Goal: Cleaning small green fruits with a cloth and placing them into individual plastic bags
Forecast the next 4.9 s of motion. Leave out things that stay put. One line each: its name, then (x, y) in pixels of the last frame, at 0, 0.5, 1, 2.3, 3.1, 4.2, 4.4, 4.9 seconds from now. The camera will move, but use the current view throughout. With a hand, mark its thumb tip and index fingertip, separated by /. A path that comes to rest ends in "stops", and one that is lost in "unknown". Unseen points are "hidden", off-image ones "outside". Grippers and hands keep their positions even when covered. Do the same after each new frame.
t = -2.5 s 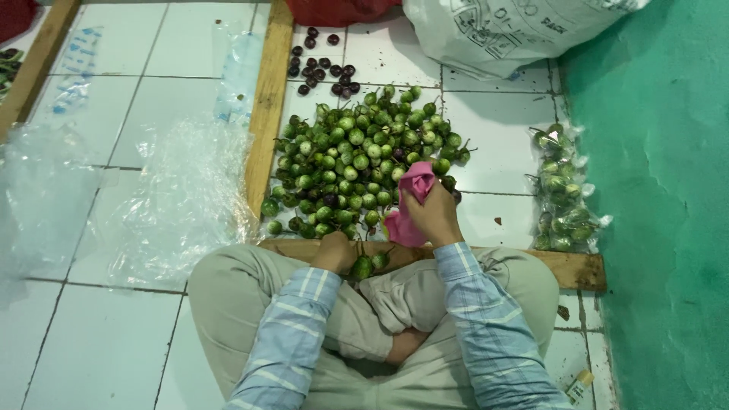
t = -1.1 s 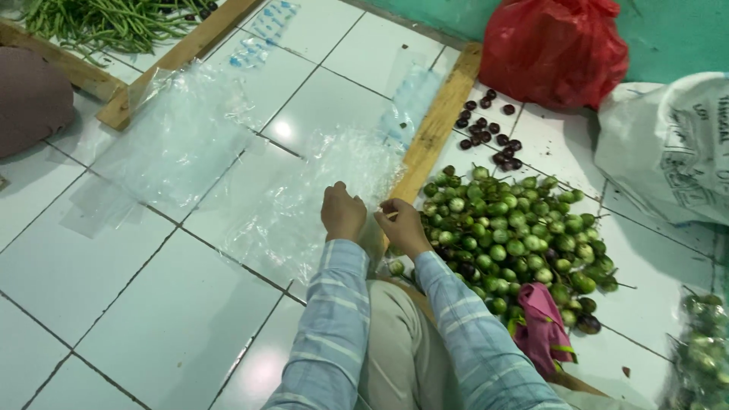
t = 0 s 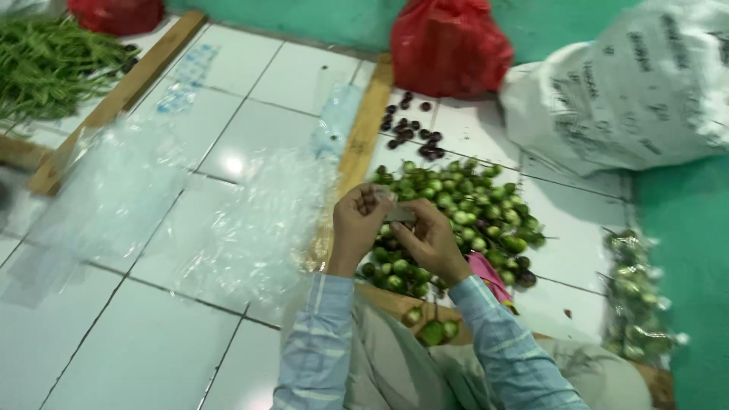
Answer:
small clear plastic bag: (391, 207) (466, 238) (499, 240) (471, 243) (466, 233) (478, 231) (483, 239) (498, 257)
round green fruit: (431, 334) (431, 334) (431, 334) (431, 334) hidden (502, 278) (506, 275) (503, 271)
left hand: (391, 199)/(385, 194) (496, 258)/(487, 255) (490, 252)/(490, 257) (456, 239)/(458, 248) (445, 240)/(452, 251) (489, 261)/(496, 259) (490, 260)/(497, 263) (487, 272)/(491, 256)
right hand: (395, 223)/(392, 211) (502, 269)/(491, 275) (510, 262)/(512, 253) (477, 279)/(483, 271) (436, 326)/(439, 318) (499, 290)/(507, 265) (500, 287)/(507, 258) (494, 285)/(509, 270)

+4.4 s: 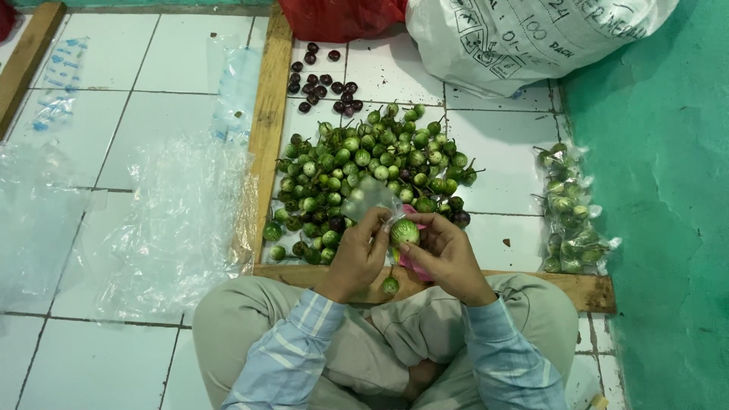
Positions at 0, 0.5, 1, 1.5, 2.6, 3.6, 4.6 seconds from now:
small clear plastic bag: (374, 202) (398, 215) (394, 235) (382, 231) (388, 230) (397, 242) (388, 243)
round green fruit: (404, 233) (405, 229) (393, 230) (381, 232) hidden hidden (382, 258)
round green fruit: (390, 286) (390, 286) (390, 286) (390, 286) (398, 237) (398, 244) (394, 245)
left hand: (384, 222)/(393, 223) (387, 234)/(389, 217) (382, 233)/(389, 219) (371, 215)/(377, 212) (384, 223)/(391, 222) (390, 238)/(403, 226) (377, 222)/(383, 221)
right hand: (397, 248)/(405, 215) (398, 245)/(414, 225) (411, 235)/(416, 222) (399, 249)/(404, 250) (387, 241)/(403, 230) (406, 237)/(418, 242) (350, 291)/(358, 288)

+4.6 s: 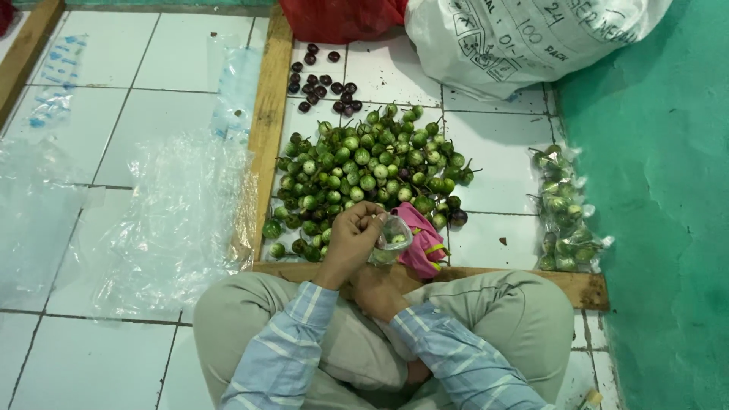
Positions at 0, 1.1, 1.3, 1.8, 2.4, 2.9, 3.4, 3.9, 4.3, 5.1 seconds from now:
left hand: (379, 218)/(385, 217) (391, 222)/(397, 224) (392, 223)/(399, 226) (388, 239)/(396, 224) (383, 226)/(391, 218) (383, 225)/(387, 224) (385, 235)/(382, 237) (392, 236)/(390, 238) (393, 234)/(392, 234) (387, 233)/(393, 227)
right hand: (350, 289)/(358, 285) (397, 232)/(393, 224) (398, 231)/(388, 226) (397, 234)/(387, 233) (405, 242)/(407, 252) (407, 244)/(407, 232) (410, 242)/(410, 234) (415, 233)/(416, 223) (411, 242)/(408, 231) (395, 249)/(390, 226)

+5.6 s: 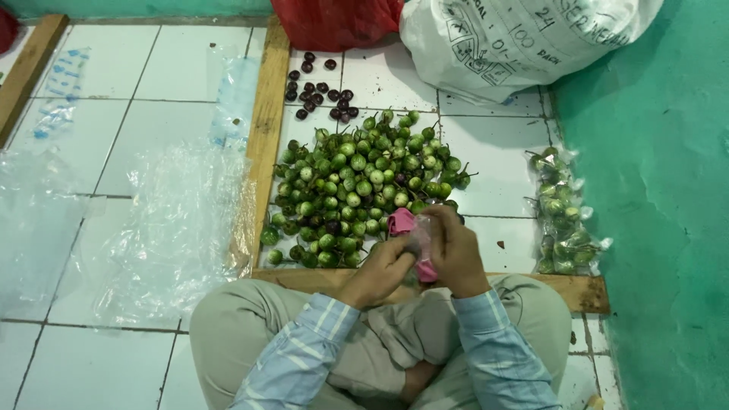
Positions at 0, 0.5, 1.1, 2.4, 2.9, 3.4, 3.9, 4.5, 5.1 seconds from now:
small clear plastic bag: (417, 240) (394, 257) (398, 234) (390, 247) (395, 244) (391, 237) (383, 239) (385, 243) (408, 238)
left hand: (411, 257)/(424, 259) (393, 254)/(395, 271) (389, 232)/(394, 225) (388, 240)/(391, 232) (390, 236)/(393, 231) (393, 229)/(394, 228) (390, 231)/(387, 234) (391, 227)/(392, 233) (408, 225)/(409, 223)
right hand: (434, 222)/(424, 214) (404, 270)/(386, 223) (407, 238)/(407, 249) (396, 238)/(387, 232) (392, 239)/(390, 229) (397, 236)/(399, 223) (389, 238)/(385, 233) (390, 238)/(396, 226) (417, 231)/(415, 227)

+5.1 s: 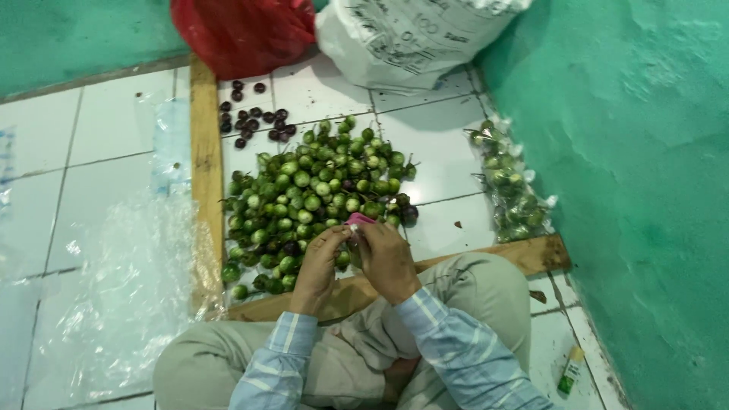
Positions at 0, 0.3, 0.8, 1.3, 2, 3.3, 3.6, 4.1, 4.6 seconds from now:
pink cloth: (361, 221) (361, 221) (361, 221) (361, 221) (361, 221) (331, 286) (335, 289) (342, 301) (350, 295)
small clear plastic bag: (354, 245) (423, 217) (491, 176) (486, 156) (487, 149) stops
left hand: (350, 232)/(352, 230) (415, 231)/(409, 216) (481, 179)/(464, 176) (482, 165)/(461, 158) (455, 197)/(451, 188) (326, 286)/(328, 276) (318, 282)/(320, 273) (345, 230)/(353, 212) (367, 218)/(373, 209)
right hand: (357, 237)/(354, 234) (438, 194)/(438, 191) (510, 165)/(515, 167) (510, 145)/(507, 155) (487, 177)/(495, 179) (331, 301)/(330, 287) (343, 302)/(348, 300) (357, 302)/(353, 306) (351, 304)/(357, 306)

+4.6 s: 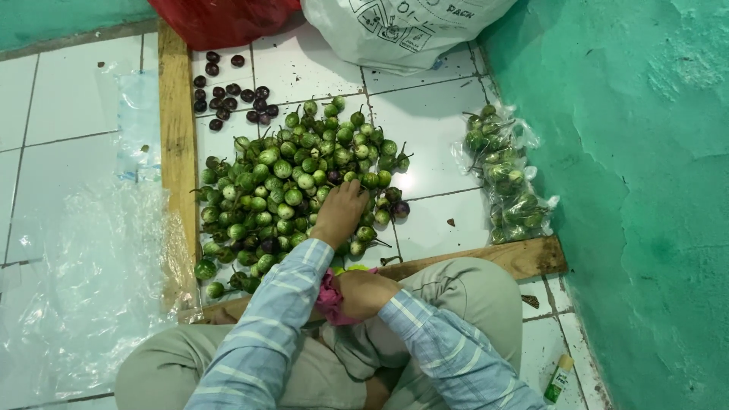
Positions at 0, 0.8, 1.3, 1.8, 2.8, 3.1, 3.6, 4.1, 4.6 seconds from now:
pink cloth: (331, 298) (342, 226) (326, 225) (321, 233) (315, 234) (320, 217) (327, 238) (325, 240) (319, 236)
round green fruit: hidden (304, 250) (311, 252) (319, 254) (313, 242) (311, 239) hidden hidden hidden
left hand: (354, 210)/(361, 200) (306, 263)/(302, 238) (322, 245)/(320, 238) (316, 242)/(312, 232) (320, 238)/(326, 242) (300, 232)/(305, 227) (306, 237)/(311, 239) (308, 242)/(309, 231) (316, 248)/(314, 238)
right hand: (331, 310)/(339, 309) (346, 244)/(325, 226) (330, 233)/(324, 240) (320, 219)/(311, 234) (324, 246)/(307, 235) (332, 230)/(318, 216) (326, 235)/(319, 237) (310, 243)/(308, 241) (321, 243)/(312, 235)

